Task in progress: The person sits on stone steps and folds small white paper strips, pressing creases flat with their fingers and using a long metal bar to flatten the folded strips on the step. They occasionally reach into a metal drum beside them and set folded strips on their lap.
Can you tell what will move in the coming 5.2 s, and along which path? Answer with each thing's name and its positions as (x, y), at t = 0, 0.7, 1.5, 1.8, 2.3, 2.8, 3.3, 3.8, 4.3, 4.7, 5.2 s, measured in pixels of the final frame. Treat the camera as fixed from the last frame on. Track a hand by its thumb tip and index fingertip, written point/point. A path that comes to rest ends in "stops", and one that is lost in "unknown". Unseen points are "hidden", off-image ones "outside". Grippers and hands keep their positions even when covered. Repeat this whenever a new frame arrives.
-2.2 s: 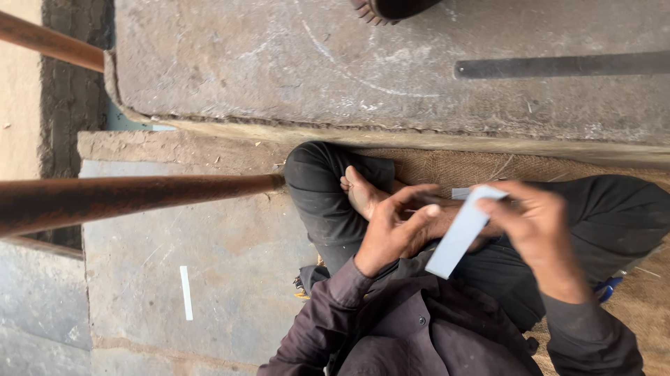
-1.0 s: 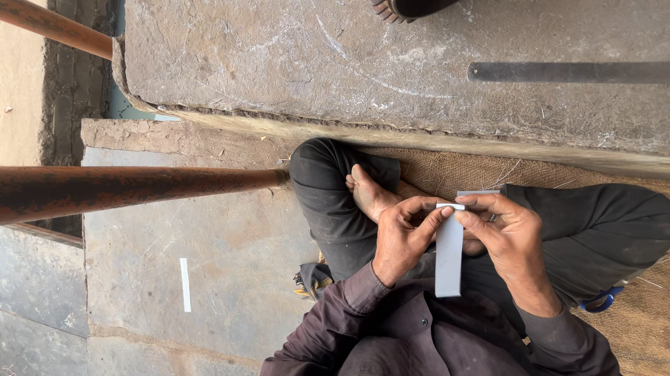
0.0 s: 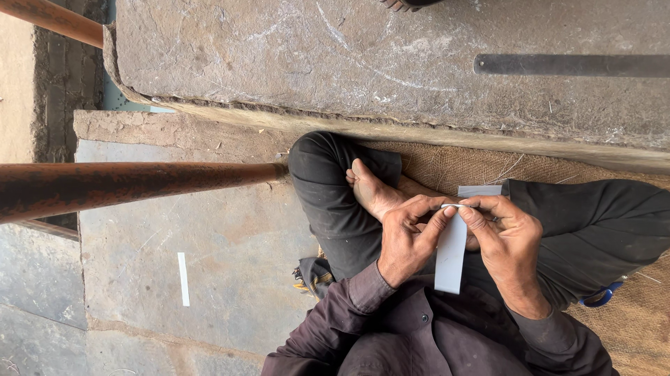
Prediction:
white paper strip: (451, 250) (378, 109) (399, 95) (400, 95) (400, 100) (401, 96) (403, 83) (402, 92) (404, 86) (403, 82) (427, 105)
long flat metal ruler: (574, 65) (574, 65) (597, 70) (600, 72) (572, 79) (583, 80) (597, 77) (560, 75) (584, 63) (602, 54) (611, 52)
left hand: (452, 211)/(453, 201) (419, 124)/(427, 92) (472, 145)/(447, 86) (474, 147)/(449, 87) (472, 155)/(449, 97) (472, 148)/(451, 87) (466, 138)/(447, 74) (459, 152)/(443, 92) (460, 148)/(446, 84) (466, 144)/(445, 75) (406, 140)/(374, 103)
right hand: (465, 209)/(465, 202) (484, 194)/(484, 175) (472, 75)/(489, 44) (460, 66)/(472, 51) (450, 79)/(459, 73) (447, 63)/(456, 53) (445, 60)/(450, 47) (453, 89)/(459, 82) (451, 71)/(460, 65) (458, 49)/(465, 35) (479, 133)/(494, 109)

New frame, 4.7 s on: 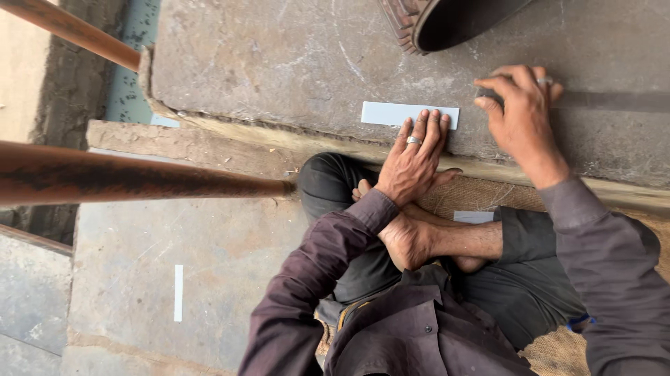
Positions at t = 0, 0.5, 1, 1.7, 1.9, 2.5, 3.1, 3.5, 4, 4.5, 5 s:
white paper strip: (409, 114) (431, 135) (449, 205) (453, 224) (453, 229) (369, 130) (378, 126) (405, 120) (404, 125) (407, 127) (407, 117)
long flat metal ruler: (578, 100) (585, 99) (585, 99) (585, 99) (585, 99) (585, 99) (582, 98) (565, 109) (548, 113) (552, 109) (574, 111)
left hand: (464, 171)/(447, 110) (414, 163)/(388, 129) (440, 213)/(439, 202) (446, 235)/(452, 213) (444, 235)/(450, 219) (450, 116)/(443, 104) (441, 138)/(443, 113) (461, 177)/(446, 129) (463, 179)/(450, 131) (465, 181)/(451, 133) (451, 168)/(445, 120)
right hand: (459, 90)/(466, 79) (477, 161)/(489, 141) (470, 227)/(482, 203) (460, 227)/(466, 221) (459, 230)/(466, 225) (481, 186)/(489, 172) (478, 106)/(489, 78) (462, 108)/(469, 105) (450, 122)/(456, 115) (449, 109)/(457, 100) (449, 106)/(456, 95)

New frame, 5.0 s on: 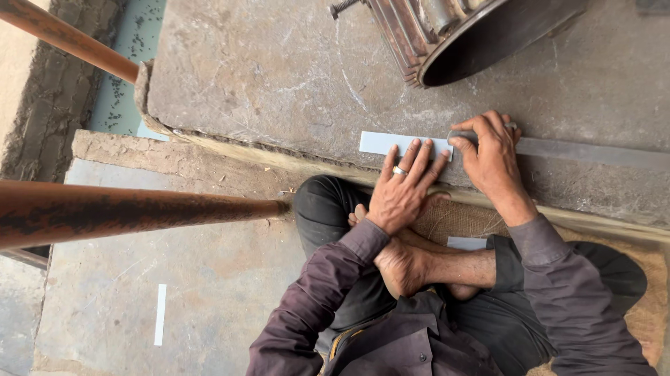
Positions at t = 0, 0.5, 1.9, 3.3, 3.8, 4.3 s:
white paper strip: (405, 145) (404, 153) (457, 230) (561, 75) (554, 81) (547, 86)
long flat metal ruler: (567, 150) (540, 161) (573, 151) stops
left hand: (447, 197)/(443, 151) (438, 190)/(438, 155) (453, 237)/(448, 216) (414, 119)/(404, 105) stops
right hand: (447, 137)/(454, 127) (449, 159)/(457, 152) (465, 245)/(467, 238) (504, 16)/(506, 0) unknown

